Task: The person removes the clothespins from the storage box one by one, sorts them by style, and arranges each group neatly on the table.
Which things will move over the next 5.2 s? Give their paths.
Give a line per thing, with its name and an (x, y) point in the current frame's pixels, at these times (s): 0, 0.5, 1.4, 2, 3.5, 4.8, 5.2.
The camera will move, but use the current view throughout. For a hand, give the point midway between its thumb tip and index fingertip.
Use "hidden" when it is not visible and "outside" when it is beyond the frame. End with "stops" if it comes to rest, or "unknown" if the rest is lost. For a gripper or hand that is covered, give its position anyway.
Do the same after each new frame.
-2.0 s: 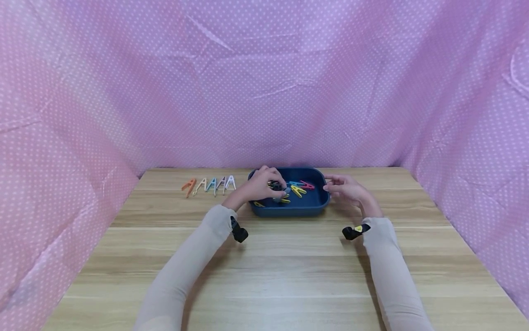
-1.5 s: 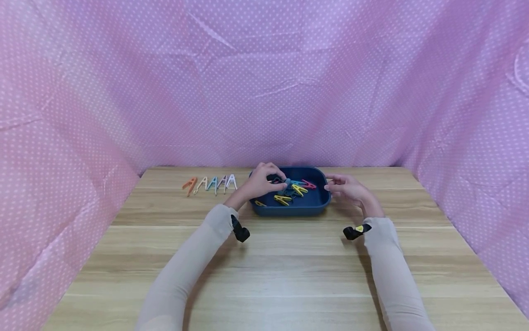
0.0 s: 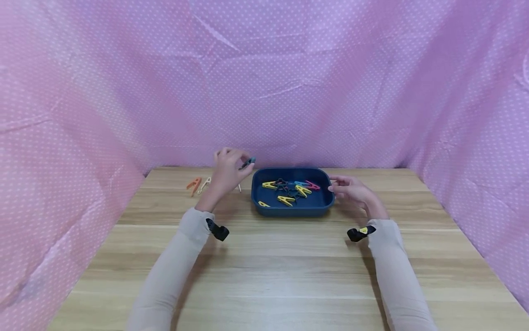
dark teal clothespin: (248, 163) (219, 159) (190, 166) (178, 176) (181, 179) (183, 186) (183, 184)
left hand: (249, 162) (219, 158) (187, 166) (176, 177) (179, 179) stops

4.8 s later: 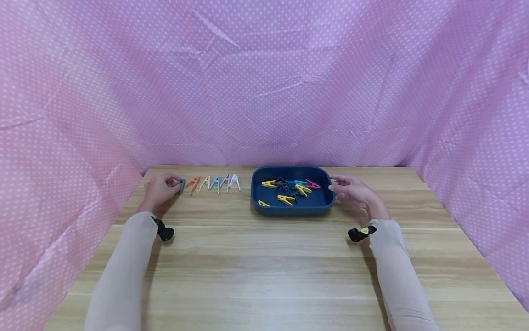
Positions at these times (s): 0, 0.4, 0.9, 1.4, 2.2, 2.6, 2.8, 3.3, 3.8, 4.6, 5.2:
left hand: (176, 184) (178, 182) (177, 180) (192, 171) (254, 173) (278, 187) (284, 193) (288, 198) (287, 194) (287, 198) (284, 194)

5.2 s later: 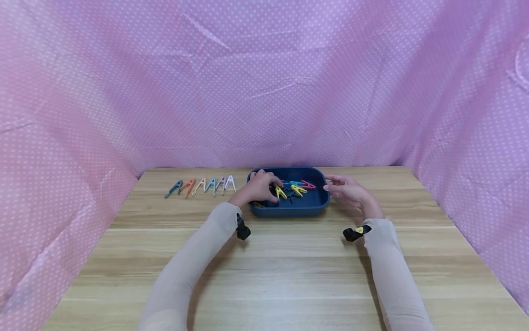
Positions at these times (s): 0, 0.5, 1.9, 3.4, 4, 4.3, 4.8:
yellow clothespin: (280, 192) (274, 187) (229, 189) (227, 202) stops
left hand: (279, 195) (272, 189) (225, 192) (224, 206) (224, 206) (226, 206) (229, 200)

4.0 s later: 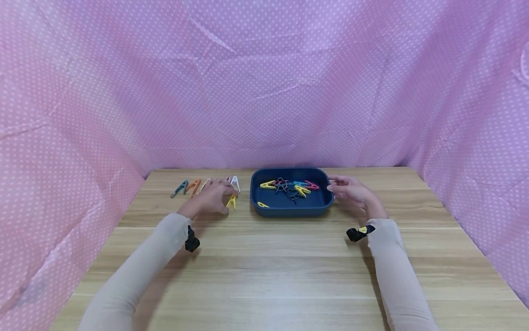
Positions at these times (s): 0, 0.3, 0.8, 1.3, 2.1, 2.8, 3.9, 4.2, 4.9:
left hand: (229, 205) (230, 205) (234, 200) (249, 182) (303, 189) (305, 193) (308, 199) (307, 198) (306, 196)

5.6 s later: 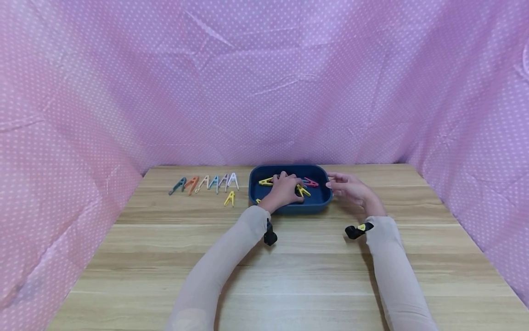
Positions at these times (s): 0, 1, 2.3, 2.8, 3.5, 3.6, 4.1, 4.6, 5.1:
yellow clothespin: (303, 190) (302, 189) (270, 169) (239, 171) (218, 188) (217, 193) (219, 199) stops
left hand: (304, 194) (303, 192) (268, 170) (236, 174) (214, 190) (213, 193) (215, 202) stops

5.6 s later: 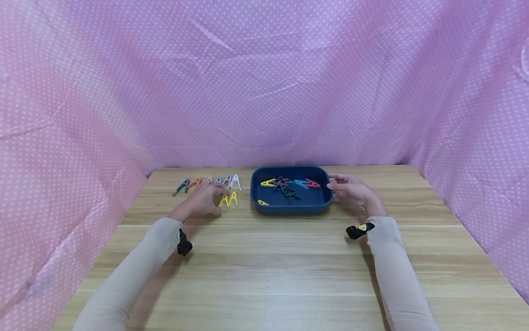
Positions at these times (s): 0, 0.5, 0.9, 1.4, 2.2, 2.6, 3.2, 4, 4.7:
hot pink clothespin: (312, 184) (312, 184) (312, 184) (312, 184) (312, 184) (313, 185) (309, 188) (310, 185) (300, 174)
left hand: (221, 204) (224, 201) (234, 189) (271, 179) (315, 186) (314, 190) (307, 191) (307, 188) (294, 178)

